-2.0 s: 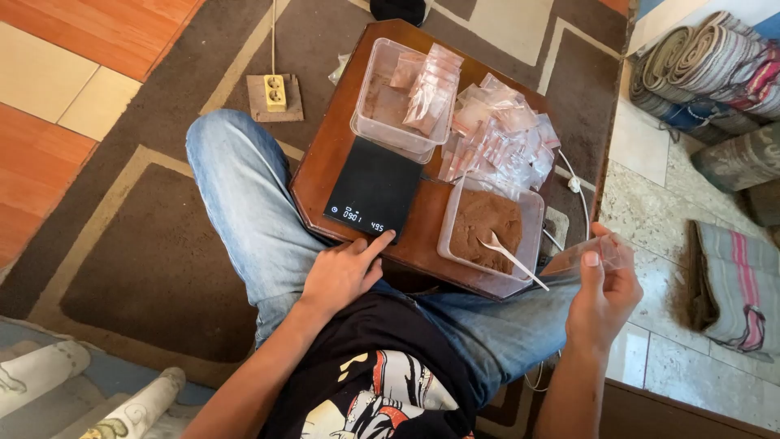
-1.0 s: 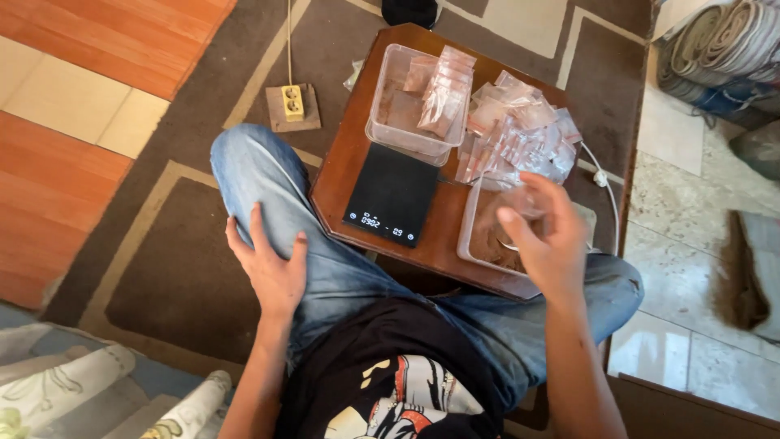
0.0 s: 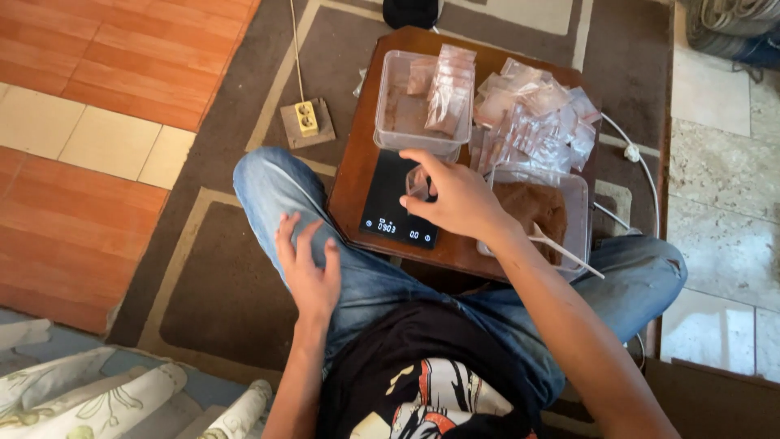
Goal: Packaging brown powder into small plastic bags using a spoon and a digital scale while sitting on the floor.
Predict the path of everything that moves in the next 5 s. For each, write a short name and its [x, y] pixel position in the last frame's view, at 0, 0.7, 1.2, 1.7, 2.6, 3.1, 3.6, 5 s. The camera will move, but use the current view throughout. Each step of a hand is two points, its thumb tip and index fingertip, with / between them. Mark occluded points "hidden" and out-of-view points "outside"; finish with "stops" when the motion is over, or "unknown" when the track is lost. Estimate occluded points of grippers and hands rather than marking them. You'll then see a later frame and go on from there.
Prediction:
small plastic bag of brown powder: [418, 183] [376, 187] [389, 190] [389, 190] [391, 190] [444, 164] [448, 111] [463, 118]
left hand: [330, 241]/[322, 223] [335, 180]/[341, 163] [335, 186]/[326, 166] [351, 208]/[352, 208] [369, 200]/[370, 199] [423, 147]/[419, 155] [441, 97]/[440, 105] [318, 239]/[308, 222]
right hand: [409, 203]/[401, 154] [378, 201]/[369, 171] [459, 249]/[461, 220] [543, 321]/[546, 312] [552, 314]/[554, 305] [520, 295]/[519, 285] [520, 298]/[518, 288] [623, 177]/[619, 163]

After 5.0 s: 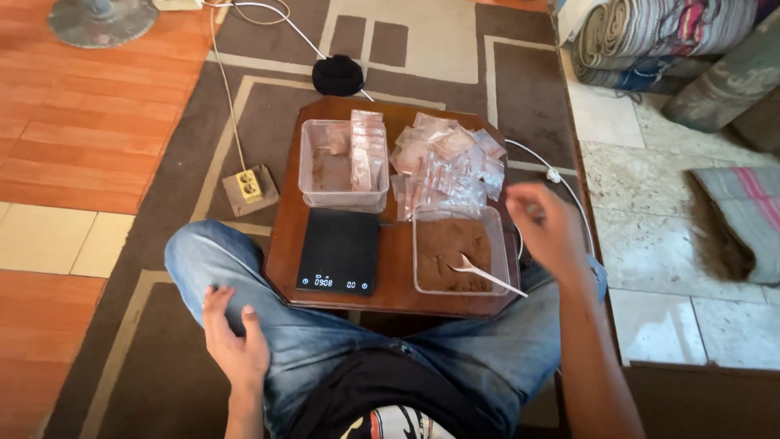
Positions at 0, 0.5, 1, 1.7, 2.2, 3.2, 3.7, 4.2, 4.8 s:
small clear zip bag: hidden [464, 178] [459, 268] [402, 330] [391, 336] [340, 337] [360, 342] [381, 316] [434, 267]
white plastic spoon: [489, 277] [489, 277] [489, 277] [489, 277] [489, 277] [486, 277] [475, 257] [506, 259] [507, 261]
left hand: [243, 307]/[233, 291] [245, 310]/[233, 294] [338, 329]/[328, 293] [405, 349]/[403, 297] [401, 358]/[400, 315] [352, 354]/[356, 310] [380, 356]/[372, 319] [404, 334]/[389, 291] [447, 284]/[436, 247]
right hand: [512, 205]/[507, 193] [456, 194]/[457, 171] [447, 282]/[445, 260] [398, 349]/[398, 313] [389, 353]/[387, 322] [514, 297]/[525, 277] [488, 261]/[484, 254] [532, 261]/[520, 256] [537, 259]/[520, 258]

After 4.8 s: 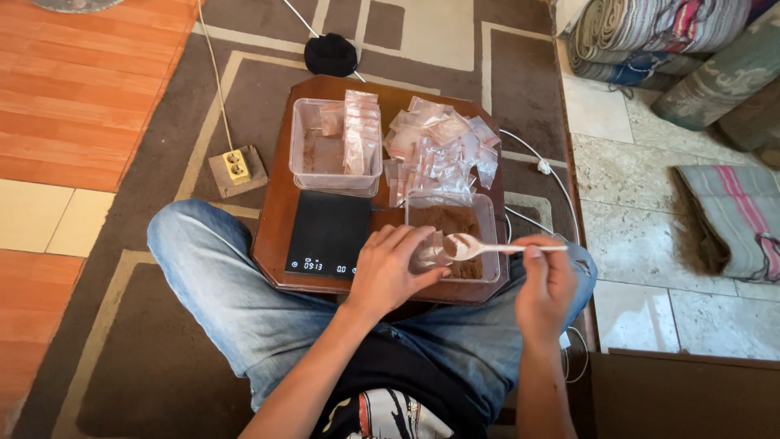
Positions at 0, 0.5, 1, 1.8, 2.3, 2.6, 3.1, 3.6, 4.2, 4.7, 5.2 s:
small clear zip bag: [430, 252] [410, 255] [399, 259] [417, 251] [376, 294] [395, 276] [411, 282] [387, 290] [379, 284] stops
white plastic spoon: [503, 248] [520, 244] [487, 249] [499, 251] [479, 251] [513, 251] [467, 285] [489, 263] [478, 273] stops
left hand: [443, 270]/[433, 232] [434, 273]/[411, 229] [421, 276]/[400, 231] [435, 271]/[420, 227] [391, 309]/[380, 269] [414, 290]/[403, 251] [436, 293]/[423, 254] [406, 299]/[394, 264] [393, 292]/[387, 261] stops
right hand: [534, 246]/[517, 245] [562, 252]/[549, 246] [507, 248]/[497, 245] [534, 255]/[518, 252] [501, 250]/[491, 246] [548, 256]/[536, 250] [483, 287]/[474, 278] [522, 267]/[508, 261] [498, 273]/[490, 267] stops

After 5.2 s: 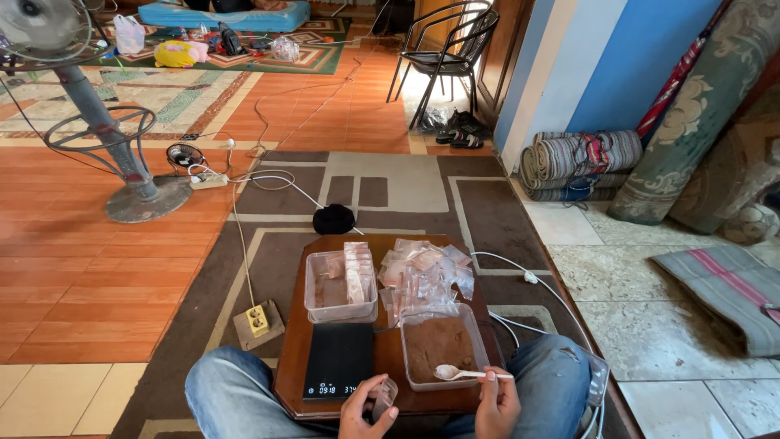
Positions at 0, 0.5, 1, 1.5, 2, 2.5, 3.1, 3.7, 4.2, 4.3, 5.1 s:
small clear zip bag: [383, 396] [382, 399] [382, 399] [408, 344] [409, 330] [371, 261] [387, 280] [390, 307] [401, 307] stops
white plastic spoon: [473, 374] [479, 376] [460, 349] [494, 328] [482, 303] [440, 283] [445, 313] [477, 313] [449, 300] [473, 292] [490, 326]
left hand: [396, 404]/[388, 375] [395, 411]/[386, 378] [400, 410]/[384, 374] [421, 359]/[409, 325] [424, 343]/[410, 310] [379, 274]/[377, 249] [398, 296]/[394, 261] [399, 319]/[396, 289] [414, 321]/[408, 289] [410, 319]/[405, 287] [405, 320]/[404, 288]
right hand: [492, 373]/[485, 369] [502, 378]/[498, 372] [473, 343]/[467, 346] [525, 322]/[514, 322] [507, 296]/[501, 299] [443, 283]/[440, 279] [450, 307]/[450, 309] [493, 297]/[490, 296] [458, 298]/[461, 300] [490, 283]/[492, 286] [511, 324]/[509, 318]

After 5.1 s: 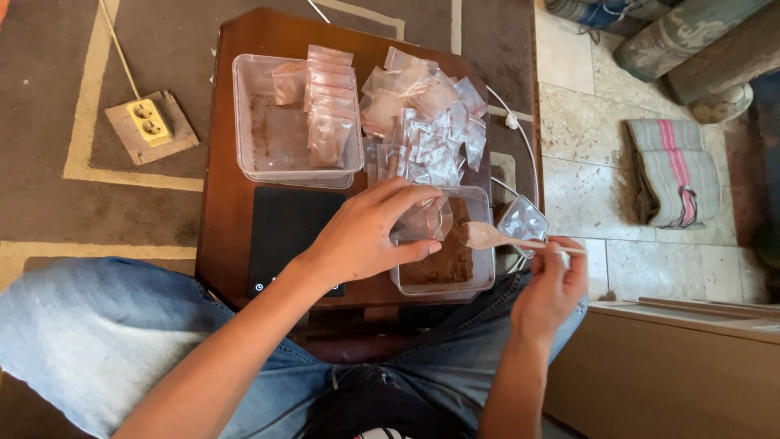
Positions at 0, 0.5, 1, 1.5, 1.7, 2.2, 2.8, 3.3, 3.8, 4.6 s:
small clear zip bag: [423, 221] [429, 230] [427, 216] [424, 220] [430, 231] [434, 230] [423, 211] [434, 228] [424, 204] [430, 222]
white plastic spoon: [522, 243] [504, 246] [479, 244] [500, 247] [540, 250] [545, 251] [491, 247] [516, 238] [487, 246] [534, 240]
left hand: [432, 247]/[438, 193] [442, 255]/[451, 203] [444, 244]/[448, 188] [438, 243]/[442, 196] [439, 255]/[442, 207] [442, 253]/[444, 205] [442, 236]/[441, 181] [444, 249]/[452, 201] [444, 230]/[440, 170] [438, 246]/[444, 197]
right hand: [552, 248]/[554, 243] [523, 247]/[524, 250] [497, 243]/[491, 243] [533, 248]/[527, 246] [585, 257]/[580, 256] [590, 264]/[581, 262] [516, 246]/[509, 243] [550, 243]/[539, 242] [507, 244]/[502, 241] [577, 248]/[567, 245]

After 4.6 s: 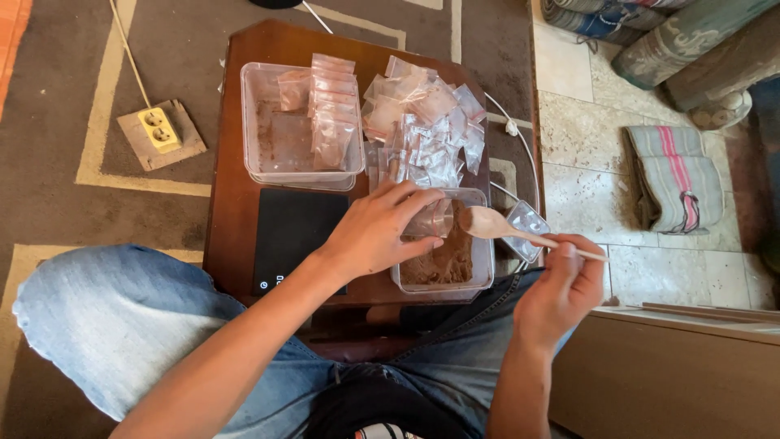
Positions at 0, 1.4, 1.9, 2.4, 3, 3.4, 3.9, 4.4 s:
small clear zip bag: [428, 219] [429, 218] [417, 202] [419, 214] [422, 224] [416, 207] [418, 222] [421, 227]
white plastic spoon: [529, 237] [536, 240] [483, 241] [493, 248] [505, 232] [466, 247] [509, 244] [517, 233]
left hand: [436, 243]/[441, 196] [436, 240]/[440, 193] [437, 224]/[433, 170] [429, 238]/[434, 189] [433, 244]/[438, 198] [432, 229]/[434, 178] [422, 243]/[431, 202] [423, 247]/[433, 207]
right hand: [570, 243]/[561, 241] [574, 250]/[566, 247] [503, 242]/[494, 240] [520, 251]/[512, 246] [538, 233]/[529, 231] [483, 246]/[477, 245] [545, 247]/[534, 244] [556, 237]/[543, 236]

